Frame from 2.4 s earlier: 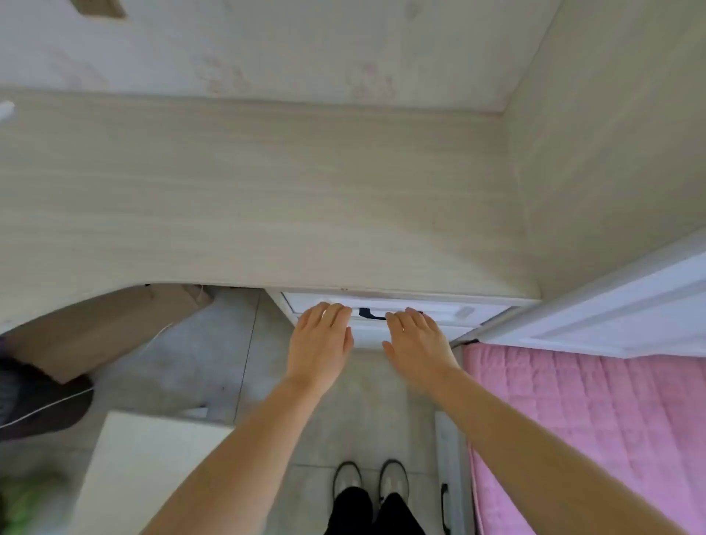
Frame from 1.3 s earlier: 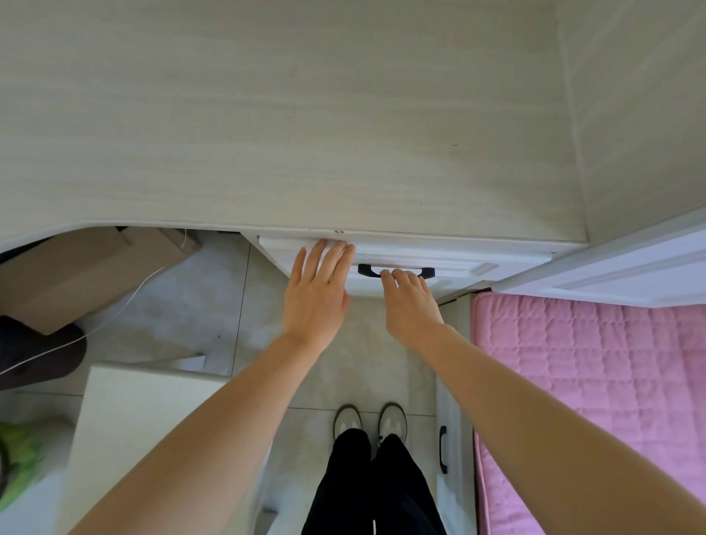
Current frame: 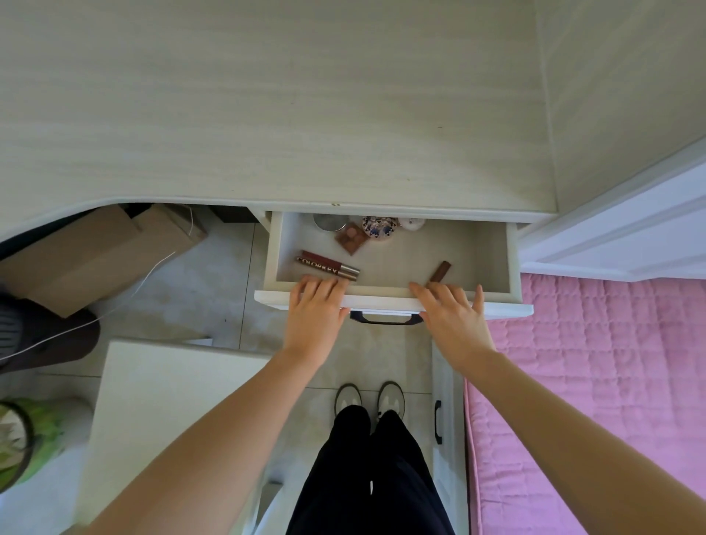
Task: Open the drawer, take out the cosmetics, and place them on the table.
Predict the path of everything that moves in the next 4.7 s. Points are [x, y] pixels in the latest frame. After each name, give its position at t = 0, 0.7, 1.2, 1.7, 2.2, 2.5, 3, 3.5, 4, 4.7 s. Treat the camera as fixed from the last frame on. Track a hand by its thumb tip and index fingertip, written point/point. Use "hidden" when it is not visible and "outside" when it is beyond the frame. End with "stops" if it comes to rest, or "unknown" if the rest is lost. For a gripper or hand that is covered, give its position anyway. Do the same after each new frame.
white drawer with black handle: [393, 265] [391, 306] [389, 315] [391, 323] stops
silver round compact with ring: [330, 221] [330, 221] [330, 221] [330, 221] [330, 221] [327, 277] [328, 280] [325, 281] [310, 240] [295, 118]
pink and blue ornate compact: [379, 226] [379, 226] [379, 226] [379, 226] [379, 226] [371, 287] [373, 285] [372, 287] [382, 240] [361, 106]
left hand: [343, 310]/[340, 285] [336, 403]/[339, 366] [339, 418]/[339, 384] [339, 368]/[336, 359] [327, 297]/[326, 269] [338, 307]/[336, 261] [336, 308]/[334, 270] [340, 304]/[328, 267] [333, 267]/[312, 218] [309, 145]/[299, 101]
right hand: [431, 319]/[416, 283] [438, 414]/[417, 374] [441, 443]/[422, 402] [422, 373]/[418, 349] [394, 315]/[385, 277] [376, 303]/[370, 274] [388, 327]/[368, 290] [373, 316]/[363, 278] [371, 274]/[372, 222] [354, 137]/[353, 85]

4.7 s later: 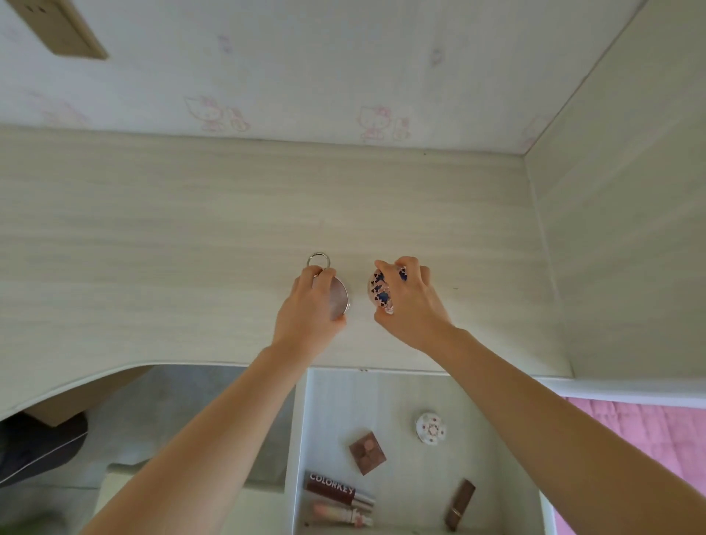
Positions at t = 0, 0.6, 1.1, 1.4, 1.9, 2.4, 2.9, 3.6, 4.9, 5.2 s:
silver round compact with ring: [330, 296] [336, 290] [332, 285] [322, 253] [318, 235] stops
pink and blue ornate compact: [389, 288] [379, 295] [379, 290] [374, 263] [369, 239] stops
brown square eyeshadow palette: [367, 452] [367, 452] [367, 452] [367, 452] [367, 452] [367, 452] [367, 452] [373, 452] [362, 447] [358, 431]
white floral round jar: [430, 428] [430, 428] [430, 428] [430, 428] [430, 428] [430, 428] [430, 428] [429, 429] [426, 455] [425, 436]
left hand: [340, 314]/[332, 273] [343, 309]/[342, 265] [334, 306]/[343, 273] [324, 271]/[332, 239] [318, 256]/[327, 223] [322, 273]/[323, 243] [345, 386]/[349, 360] [378, 461]/[365, 422] [376, 447]/[373, 438] [380, 429]/[369, 403]
right hand: [382, 309]/[380, 262] [373, 316]/[369, 272] [387, 317]/[376, 282] [380, 284]/[367, 248] [373, 268]/[365, 231] [381, 275]/[380, 239] [410, 395]/[408, 362] [419, 447]/[430, 407] [407, 438]/[410, 435] [401, 426]/[415, 407]

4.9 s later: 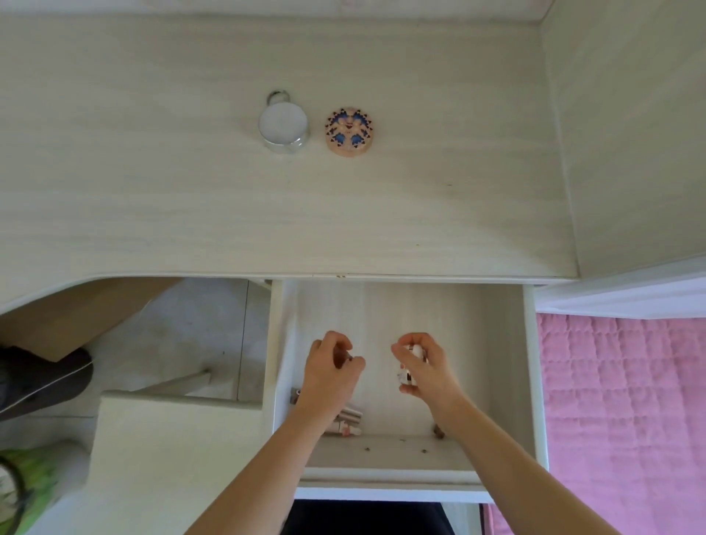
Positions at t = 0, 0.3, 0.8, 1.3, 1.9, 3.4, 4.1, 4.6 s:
brown square eyeshadow palette: [343, 356] [333, 333] [304, 237] [297, 220] hidden [291, 181] [284, 174] [284, 174]
white floral round jar: [411, 362] [408, 337] [386, 239] [362, 220] [359, 223] [355, 179] [346, 165] [346, 165]
left hand: [359, 357]/[355, 348] [358, 332]/[344, 306] [321, 247]/[299, 205] [308, 227]/[290, 196] [315, 226]/[294, 192] [290, 218]/[288, 177] [333, 392]/[341, 380] [332, 395]/[338, 391]
right hand: [391, 348]/[396, 345] [381, 329]/[398, 310] [353, 244]/[377, 200] [333, 225]/[350, 186] [338, 235]/[351, 182] [354, 217]/[350, 162] [418, 388]/[401, 356] [457, 418]/[436, 406]

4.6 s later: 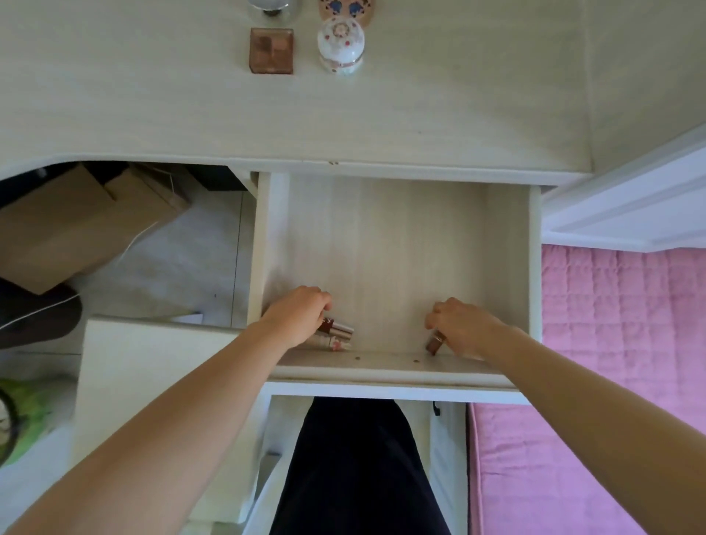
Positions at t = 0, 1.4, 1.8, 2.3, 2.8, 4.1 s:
red lip gloss with silver cap: [329, 323] [335, 280] [329, 307] [327, 313] [329, 313] [364, 270]
dark brown lettered lip gloss: [328, 330] [328, 330] [326, 328] [324, 325] [328, 325] [375, 275]
pink and cream lip gloss tube: [327, 343] [327, 343] [327, 343] [318, 344] [353, 346] [451, 297]
short brown lipstick: [437, 341] [365, 327] [328, 338] [333, 334] [359, 333] [466, 281]
left hand: [322, 307]/[329, 305] [334, 296]/[333, 287] [313, 313]/[320, 313] [309, 313]/[314, 316] [320, 322]/[320, 314] [383, 254]/[389, 273]
right hand: [450, 333]/[429, 324] [359, 332]/[368, 330] [328, 338]/[325, 336] [328, 336]/[320, 325] [334, 343]/[359, 343] [434, 287]/[439, 264]

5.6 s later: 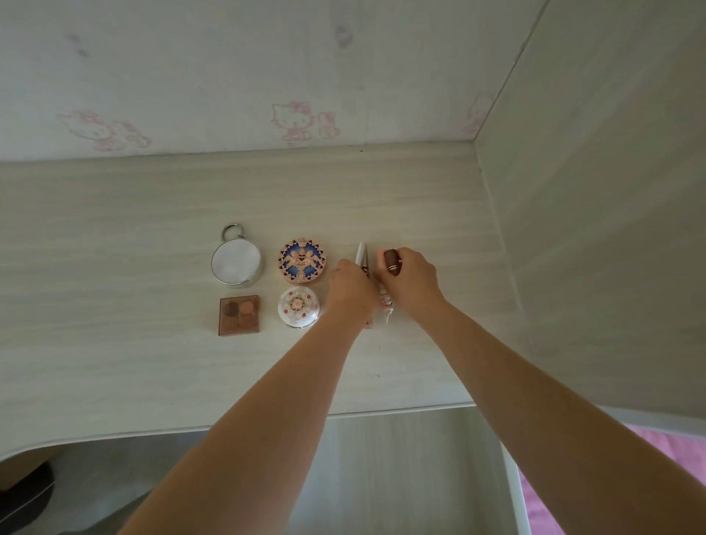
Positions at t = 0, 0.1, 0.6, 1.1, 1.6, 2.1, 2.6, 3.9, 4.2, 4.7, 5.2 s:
white drawer with black handle: [392, 477] [392, 477] [392, 477] [392, 477] [392, 477] [392, 477] [376, 485] [373, 450] [374, 453] [374, 469] [373, 460]
red lip gloss with silver cap: [359, 265] [358, 265] [354, 271] [355, 276] [355, 285] stops
short brown lipstick: [394, 266] [393, 265] [391, 272] [392, 282] stops
left hand: [366, 275]/[352, 273] [364, 274]/[351, 273] [352, 284]/[344, 271] [355, 300]/[348, 285] [353, 386]/[353, 354] outside outside outside/[347, 512] outside/[346, 504] outside/[344, 533] outside/[345, 511]
right hand: [381, 253]/[390, 270] [380, 257]/[391, 274] [388, 266]/[395, 265] [402, 281]/[399, 272] [433, 389]/[424, 352] outside outside outside/[410, 507] outside/[410, 501] outside/[400, 513] outside/[406, 499]

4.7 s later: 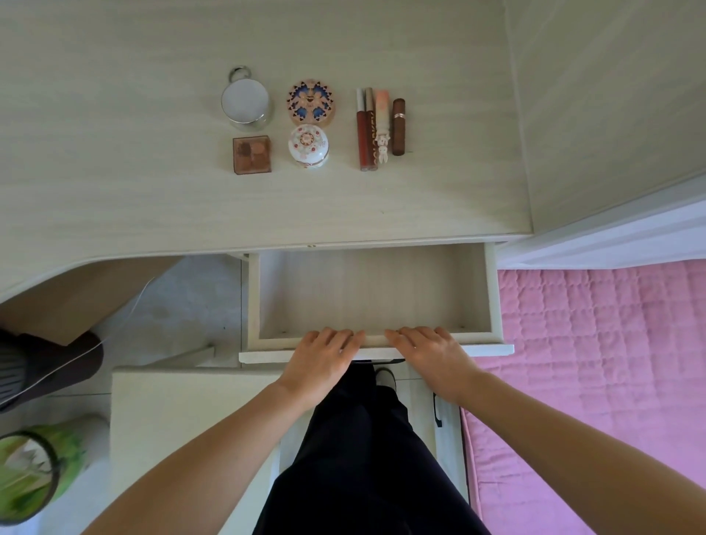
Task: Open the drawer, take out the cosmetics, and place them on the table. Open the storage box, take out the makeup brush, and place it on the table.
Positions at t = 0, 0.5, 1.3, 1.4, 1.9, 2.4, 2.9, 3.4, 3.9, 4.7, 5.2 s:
white drawer with black handle: [375, 306] [374, 297] [374, 282] [374, 283] [373, 281] [373, 281] [372, 265] [372, 254] stops
left hand: [313, 382]/[348, 342] [316, 364]/[349, 327] [335, 319]/[343, 303] [331, 320]/[336, 308] [333, 333]/[330, 328] [343, 318]/[349, 318] [343, 283]/[347, 283] [341, 254]/[347, 257] [339, 260]/[343, 259] [418, 361]/[417, 347] [488, 516]/[515, 474]
right hand: [439, 368]/[395, 331] [442, 358]/[401, 322] [433, 323]/[411, 300] [428, 323]/[415, 309] [419, 322]/[418, 322] [396, 315]/[391, 314] [395, 279]/[392, 280] [391, 254]/[391, 253] [397, 258]/[393, 258] [494, 413]/[496, 370] outside/[547, 529]

